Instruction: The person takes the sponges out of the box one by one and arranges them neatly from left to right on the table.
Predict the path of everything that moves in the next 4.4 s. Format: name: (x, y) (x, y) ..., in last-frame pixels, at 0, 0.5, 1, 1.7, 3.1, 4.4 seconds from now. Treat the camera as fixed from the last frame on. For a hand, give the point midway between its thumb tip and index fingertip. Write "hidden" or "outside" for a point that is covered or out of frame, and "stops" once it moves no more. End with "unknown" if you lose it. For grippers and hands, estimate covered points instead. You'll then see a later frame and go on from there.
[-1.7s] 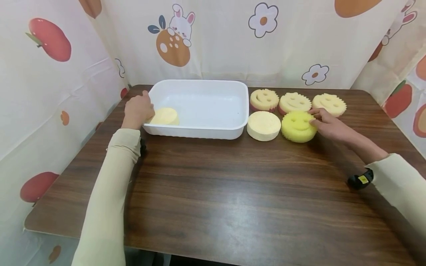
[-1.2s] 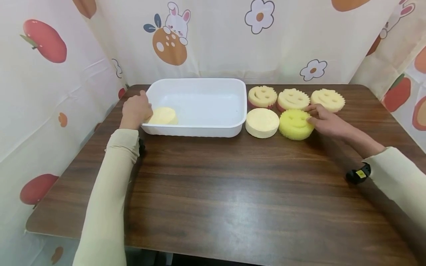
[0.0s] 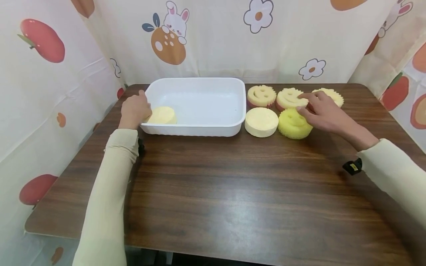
right hand: (300, 102) (290, 97) (279, 94) (270, 88) (237, 73) (202, 70)

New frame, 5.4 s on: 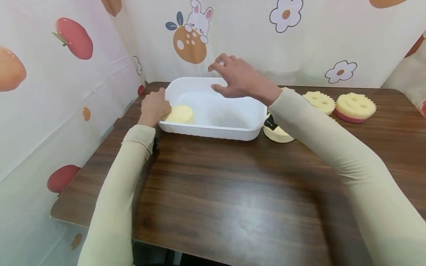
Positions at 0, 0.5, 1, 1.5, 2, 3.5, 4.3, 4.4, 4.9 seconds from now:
right hand: (210, 76) (202, 79) (192, 85) (187, 89) (188, 92) (184, 105) (183, 113) stops

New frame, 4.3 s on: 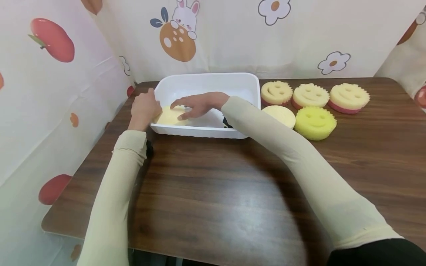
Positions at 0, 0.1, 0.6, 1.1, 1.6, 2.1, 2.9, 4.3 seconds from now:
plain pale yellow round sponge: (171, 117) (171, 117) (173, 117) (175, 117) (177, 115) (181, 105) (213, 67) (293, 75)
right hand: (173, 114) (173, 114) (175, 113) (180, 115) (179, 106) (185, 93) (223, 53) (309, 53)

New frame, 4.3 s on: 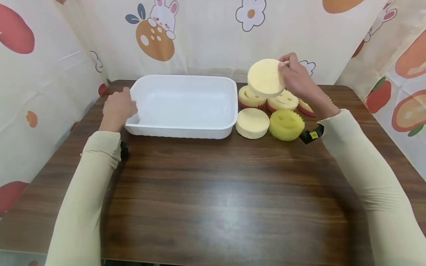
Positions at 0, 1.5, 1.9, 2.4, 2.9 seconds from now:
plain pale yellow round sponge: (267, 78) (312, 100) (318, 107) (327, 116) hidden
right hand: (281, 59) (328, 80) (334, 88) (341, 98) unknown

